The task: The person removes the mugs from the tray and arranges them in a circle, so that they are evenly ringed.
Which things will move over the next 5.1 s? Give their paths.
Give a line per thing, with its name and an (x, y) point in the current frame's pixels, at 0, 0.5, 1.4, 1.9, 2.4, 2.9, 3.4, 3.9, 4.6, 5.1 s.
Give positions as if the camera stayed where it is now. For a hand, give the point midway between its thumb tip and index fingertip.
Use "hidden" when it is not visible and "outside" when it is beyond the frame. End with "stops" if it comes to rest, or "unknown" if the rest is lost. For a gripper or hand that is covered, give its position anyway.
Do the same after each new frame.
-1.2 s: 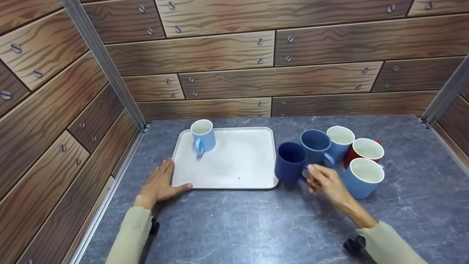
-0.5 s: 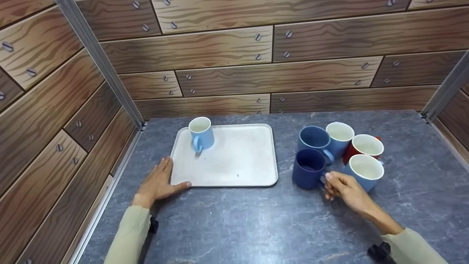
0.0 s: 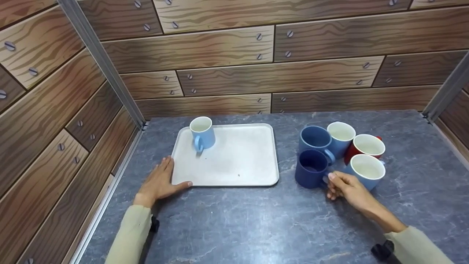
right hand: (333, 183) (331, 176) (340, 172) (330, 157) (286, 144) (233, 140) (209, 149) (202, 150) (209, 149) (212, 149)

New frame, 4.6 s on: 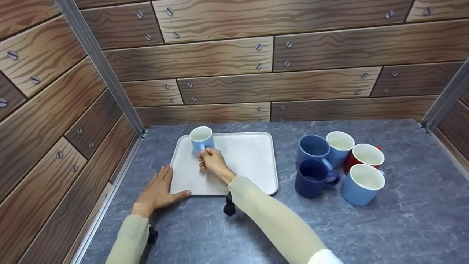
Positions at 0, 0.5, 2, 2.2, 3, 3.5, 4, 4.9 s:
light blue mug with white interior: (202, 142) (203, 141) (260, 173) (271, 180) (305, 205) (323, 206) (334, 204) (339, 198)
right hand: (208, 158) (212, 158) (285, 190) (298, 197) (338, 221) (355, 223) (364, 222) (362, 214)

